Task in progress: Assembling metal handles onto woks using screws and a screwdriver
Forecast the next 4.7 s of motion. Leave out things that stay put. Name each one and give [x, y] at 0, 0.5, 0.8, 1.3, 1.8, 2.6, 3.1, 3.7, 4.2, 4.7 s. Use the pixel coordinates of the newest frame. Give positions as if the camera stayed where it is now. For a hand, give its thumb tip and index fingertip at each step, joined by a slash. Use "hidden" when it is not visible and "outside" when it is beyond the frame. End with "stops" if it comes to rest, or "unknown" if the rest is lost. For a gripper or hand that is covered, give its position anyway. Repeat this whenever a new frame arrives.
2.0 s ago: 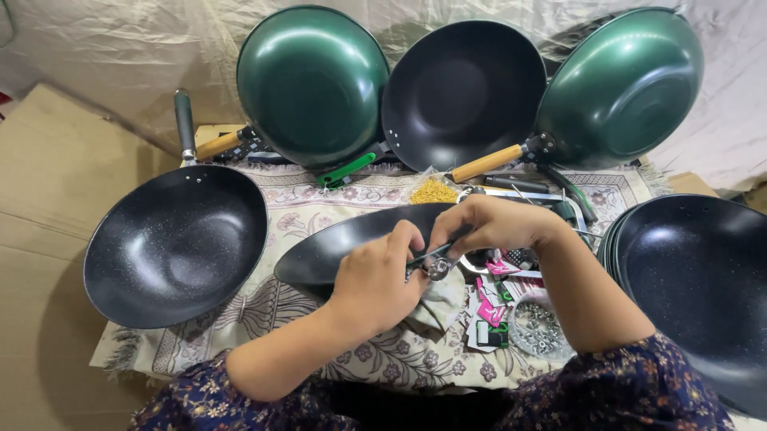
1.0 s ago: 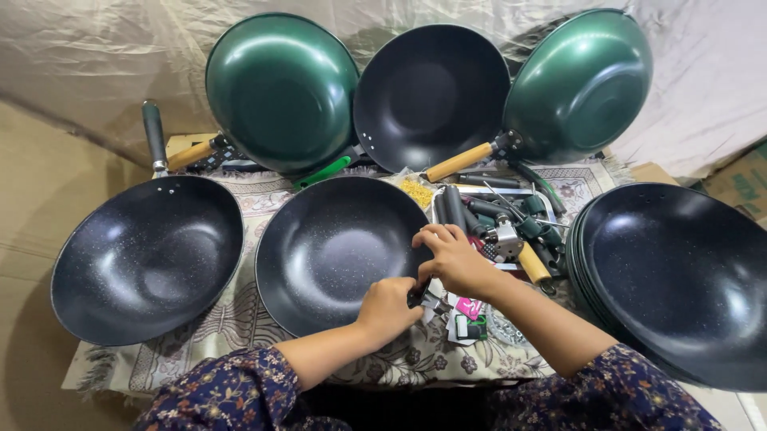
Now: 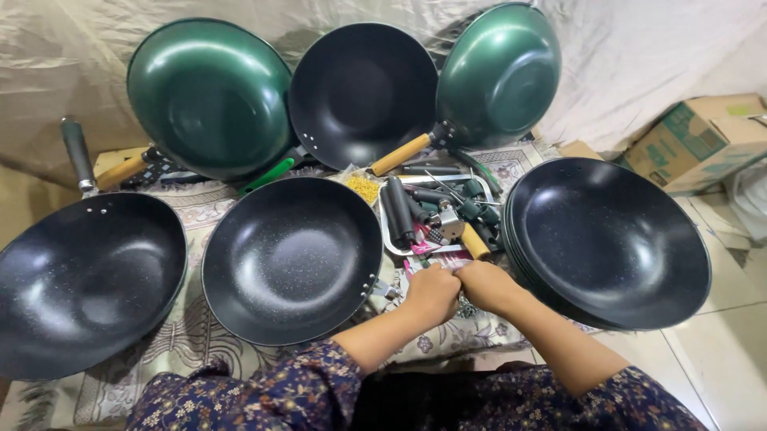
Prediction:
black wok with green exterior and no grip: [291, 260] [291, 260] [291, 260] [291, 260] [294, 255] [287, 255] [265, 241] [262, 234] stops
shiny metal handle bracket: [383, 290] [383, 290] [383, 290] [383, 290] [388, 286] [378, 283] [350, 234] [341, 220] stops
left hand: [452, 295]/[449, 293] [459, 296]/[455, 299] [462, 297]/[457, 300] [459, 299]/[457, 291] [377, 267]/[380, 252] [361, 300]/[361, 270] [337, 245]/[332, 229] [326, 236]/[327, 218] stops
right hand: [466, 287]/[465, 289] [462, 297]/[469, 295] [464, 294]/[470, 291] [463, 289]/[470, 286] [397, 262]/[400, 266] [368, 233]/[372, 234] [355, 211]/[357, 209] [336, 219]/[339, 213] [336, 224]/[336, 214] [343, 226]/[339, 213]

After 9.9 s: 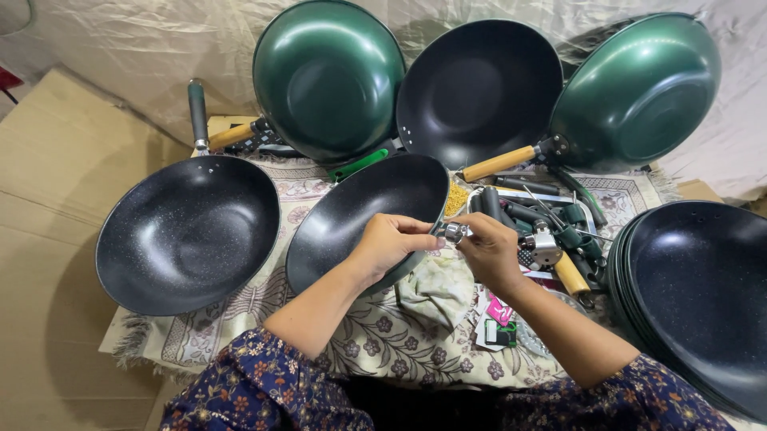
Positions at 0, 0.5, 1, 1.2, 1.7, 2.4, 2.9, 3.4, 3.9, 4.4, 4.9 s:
right hand: [453, 231]/[447, 221] [451, 231]/[448, 219] [436, 241]/[440, 247] [426, 232]/[425, 243] [426, 238]/[426, 243] [455, 227]/[462, 210] [459, 226]/[455, 205] [457, 223]/[454, 223] stops

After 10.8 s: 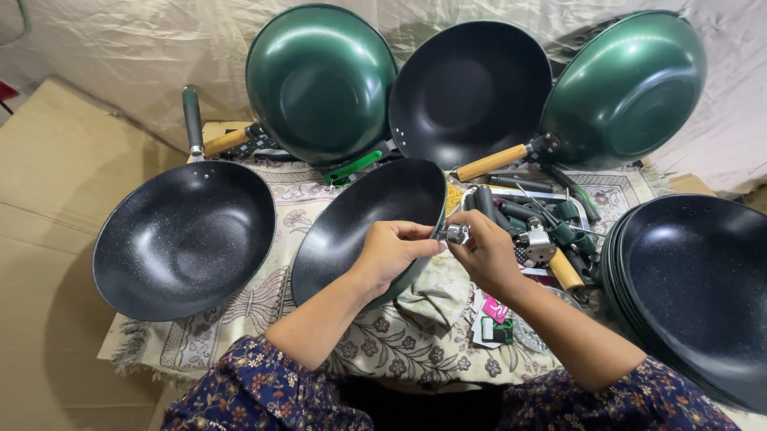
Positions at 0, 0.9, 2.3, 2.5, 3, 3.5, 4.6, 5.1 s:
left hand: [445, 251]/[439, 231] [455, 251]/[443, 230] [450, 250]/[440, 227] [449, 249]/[440, 227] [448, 249]/[439, 226] [445, 247]/[439, 225] [435, 234]/[433, 221] [437, 235]/[435, 224]
right hand: [450, 238]/[448, 222] [454, 232]/[447, 239] [448, 236]/[447, 233] [446, 237]/[449, 239] [445, 233]/[445, 223] [455, 233]/[450, 224] [440, 238]/[444, 233] [442, 237]/[445, 235]

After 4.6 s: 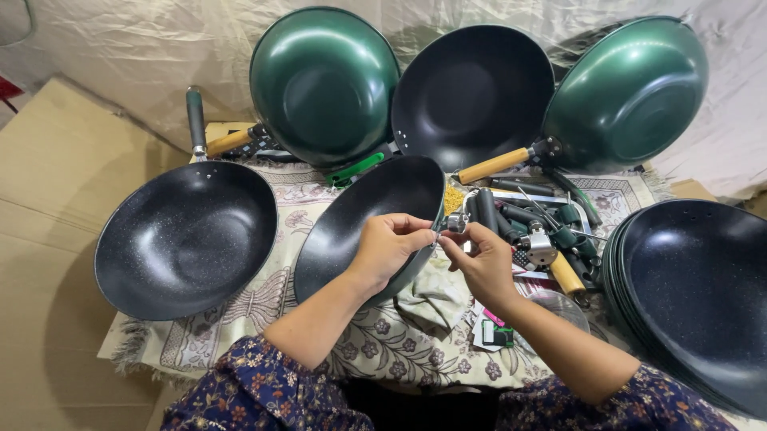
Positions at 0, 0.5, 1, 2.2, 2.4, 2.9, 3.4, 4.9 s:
shiny metal handle bracket: [454, 223] [457, 224] [457, 224] [464, 236] [465, 238] [469, 248] [467, 246] [466, 256]
left hand: [436, 236]/[434, 223] [438, 237]/[437, 226] [436, 235]/[435, 226] [447, 247]/[441, 226] [451, 250]/[444, 229] [457, 265]/[446, 236] [451, 262]/[441, 234] [451, 267]/[442, 247]
right hand: [441, 241]/[445, 235] [443, 240]/[446, 237] [434, 250]/[440, 243] [457, 240]/[456, 226] [457, 239]/[455, 228] [461, 252]/[457, 241] [459, 249]/[458, 239] [444, 281]/[450, 258]

